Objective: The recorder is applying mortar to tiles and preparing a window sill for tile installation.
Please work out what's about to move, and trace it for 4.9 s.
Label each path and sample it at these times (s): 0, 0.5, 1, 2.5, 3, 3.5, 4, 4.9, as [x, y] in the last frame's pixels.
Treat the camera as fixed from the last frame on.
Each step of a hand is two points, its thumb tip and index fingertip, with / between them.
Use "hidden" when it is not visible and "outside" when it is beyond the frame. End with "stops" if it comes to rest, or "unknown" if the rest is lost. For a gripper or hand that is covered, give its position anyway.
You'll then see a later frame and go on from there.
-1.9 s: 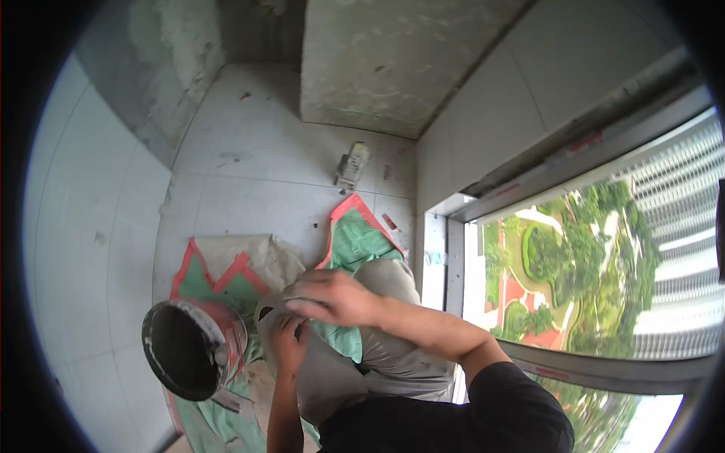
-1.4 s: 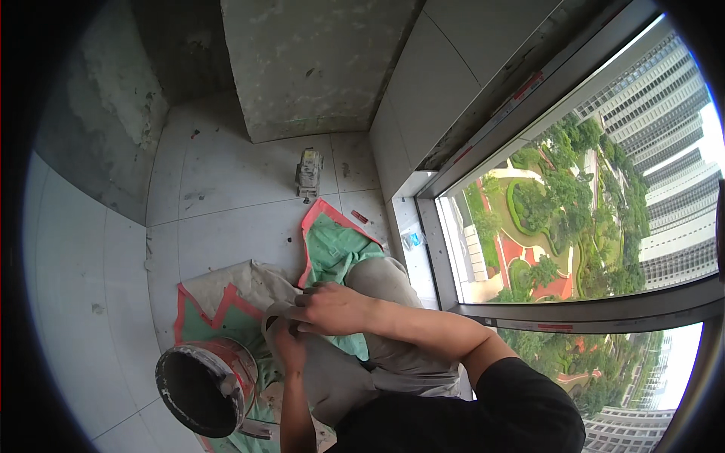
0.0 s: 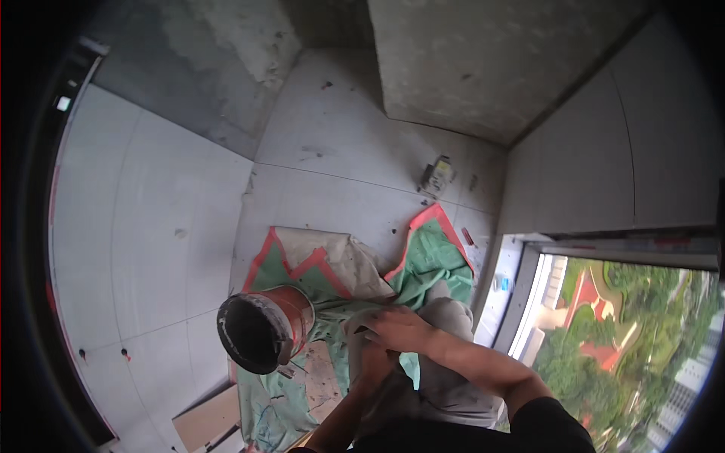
left hand: [404, 341]/[400, 336] [327, 451]/[332, 448] outside outside outside outside outside outside
right hand: [378, 335]/[373, 323] [459, 322]/[461, 311] [318, 399]/[326, 389] outside outside outside outside unknown

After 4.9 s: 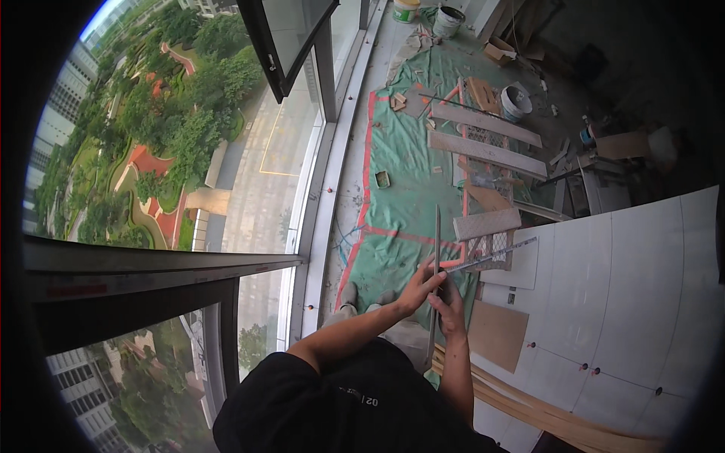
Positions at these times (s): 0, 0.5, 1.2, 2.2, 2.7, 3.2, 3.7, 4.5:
narrow rectangular tile: [436, 283] [437, 326] [496, 351] outside outside outside [399, 444] [385, 442]
flat-bladed mortar trowel: hidden hidden hidden hidden hidden outside [394, 441] [422, 439]
left hand: [441, 272]/[440, 256] [427, 291]/[441, 293] [492, 330]/[504, 330] outside [459, 452]/outside [458, 452]/outside [401, 434]/[394, 437] [394, 434]/[384, 435]
right hand: [434, 293]/[440, 268] [432, 342]/[419, 336] [438, 384]/[434, 381] [343, 424]/[342, 423] outside outside [392, 443]/[388, 446] [417, 442]/[415, 442]

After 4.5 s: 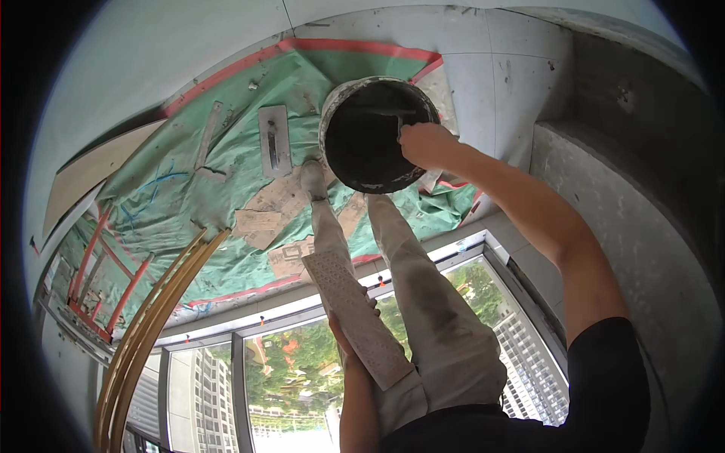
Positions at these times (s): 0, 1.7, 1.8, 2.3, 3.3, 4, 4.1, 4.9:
narrow rectangular tile: [357, 319] [342, 318] [345, 316] [340, 302] [346, 304] [343, 310] [341, 310] [343, 304]
flat-bladed mortar trowel: [400, 128] [401, 179] [401, 182] [356, 179] [381, 110] [366, 163] [382, 137] [372, 162]
left hand: [330, 313]/[357, 290] [322, 308]/[347, 283] [318, 310]/[343, 286] [314, 297]/[338, 273] [323, 300]/[347, 281] [323, 304]/[354, 282] [316, 307]/[348, 285] [323, 297]/[349, 277]
right hand: [405, 148]/[409, 146] [412, 174]/[420, 179] [401, 183]/[409, 190] [359, 162]/[351, 174] [390, 150]/[391, 151] [384, 179]/[382, 176] [393, 166]/[390, 163] [380, 179]/[381, 178]

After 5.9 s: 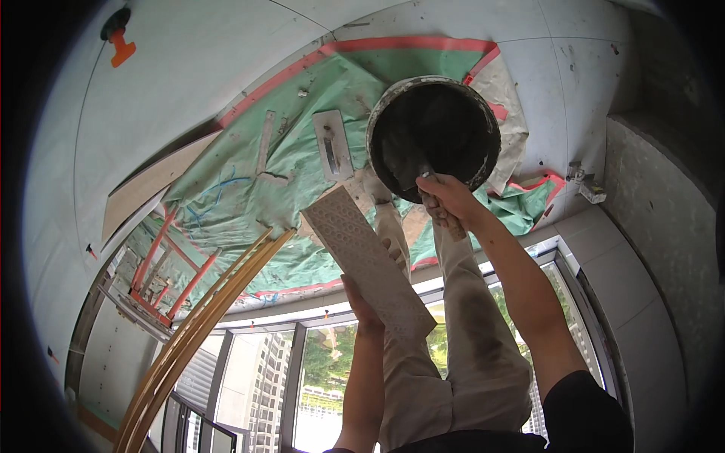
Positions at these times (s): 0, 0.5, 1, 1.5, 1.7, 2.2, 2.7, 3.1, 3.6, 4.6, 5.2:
narrow rectangular tile: [368, 266] [405, 189] [393, 209] [375, 243] [386, 241] [417, 294] hidden hidden outside outside hidden
flat-bladed mortar trowel: [424, 170] [489, 236] [470, 176] [492, 225] [481, 202] [522, 268] [554, 338] [595, 320] [572, 295] hidden hidden
left hand: [341, 275]/[374, 242] [361, 196]/[405, 163] [354, 202]/[399, 177] [335, 232]/[383, 202] [348, 237]/[393, 208] [371, 280]/[414, 256] unknown
right hand: [417, 182]/[427, 194] [435, 295]/[446, 279] [474, 231]/[481, 224] [509, 247]/[513, 240] [487, 245]/[496, 246] [533, 284]/[529, 294] [579, 306]/[562, 319] [595, 331]/[570, 332] [573, 310]/[560, 305] unknown

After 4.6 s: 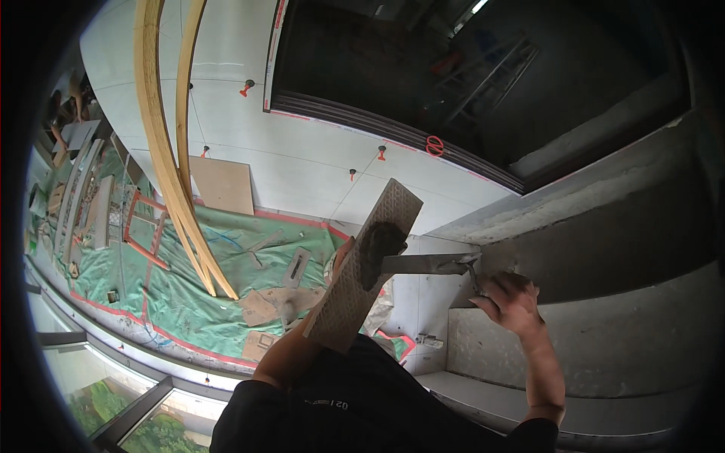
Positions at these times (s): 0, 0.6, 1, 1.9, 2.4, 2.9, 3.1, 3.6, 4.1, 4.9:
narrow rectangular tile: [365, 265] [373, 248] [384, 252] [400, 262] [400, 275] [379, 253] [380, 239] [380, 240] [383, 248] [394, 237]
flat-bladed mortar trowel: [436, 265] [444, 227] [462, 218] [484, 204] [454, 214] [430, 238] [390, 265] [401, 285] [451, 225] [449, 276]
left hand: [348, 236]/[385, 234] [360, 222]/[396, 222] [376, 224]/[412, 221] [393, 233]/[426, 236] [402, 243]/[432, 246] [369, 221]/[405, 224] [369, 209]/[404, 209] [367, 213]/[400, 208] [367, 224]/[396, 220] [379, 215]/[410, 210]
right hand: [473, 297]/[483, 278] [472, 257]/[481, 246] [488, 249]/[496, 239] [504, 233]/[504, 234] [479, 243]/[487, 234] [453, 270]/[435, 279] [415, 297]/[403, 302] [424, 320]/[427, 315] [455, 255]/[461, 258] [472, 307]/[466, 310]

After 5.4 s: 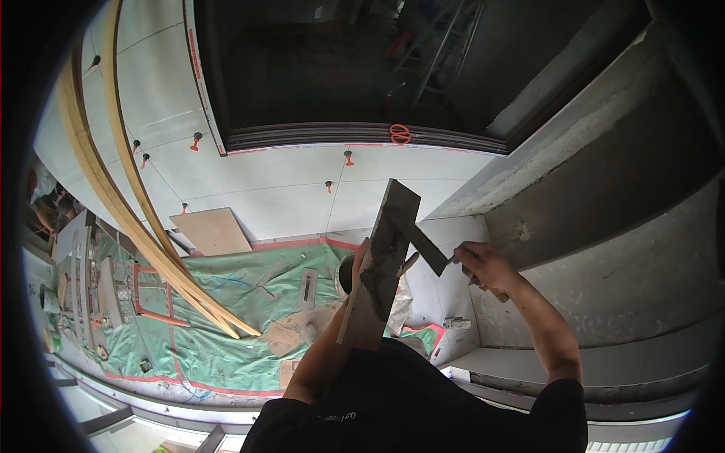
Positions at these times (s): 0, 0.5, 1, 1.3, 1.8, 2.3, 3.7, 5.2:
narrow rectangular tile: [379, 264] [366, 255] [365, 244] [380, 247] [381, 269] [373, 239] [378, 243] [404, 264]
flat-bladed mortar trowel: [425, 247] [406, 296] [400, 318] [425, 260] [358, 318] [403, 325] [423, 247] [466, 223]
left hand: [361, 240]/[387, 229] [349, 229]/[369, 216] [339, 217]/[356, 204] [358, 223]/[383, 216] [364, 238]/[382, 232] [354, 213]/[368, 202] [355, 218]/[382, 206] [391, 247]/[416, 240]
right hand: [455, 252]/[458, 267] [434, 292]/[438, 304] [435, 331]/[437, 330] [460, 274]/[459, 286] [404, 322]/[406, 329] [445, 334]/[442, 336] [449, 275]/[456, 276] [478, 247]/[482, 253]

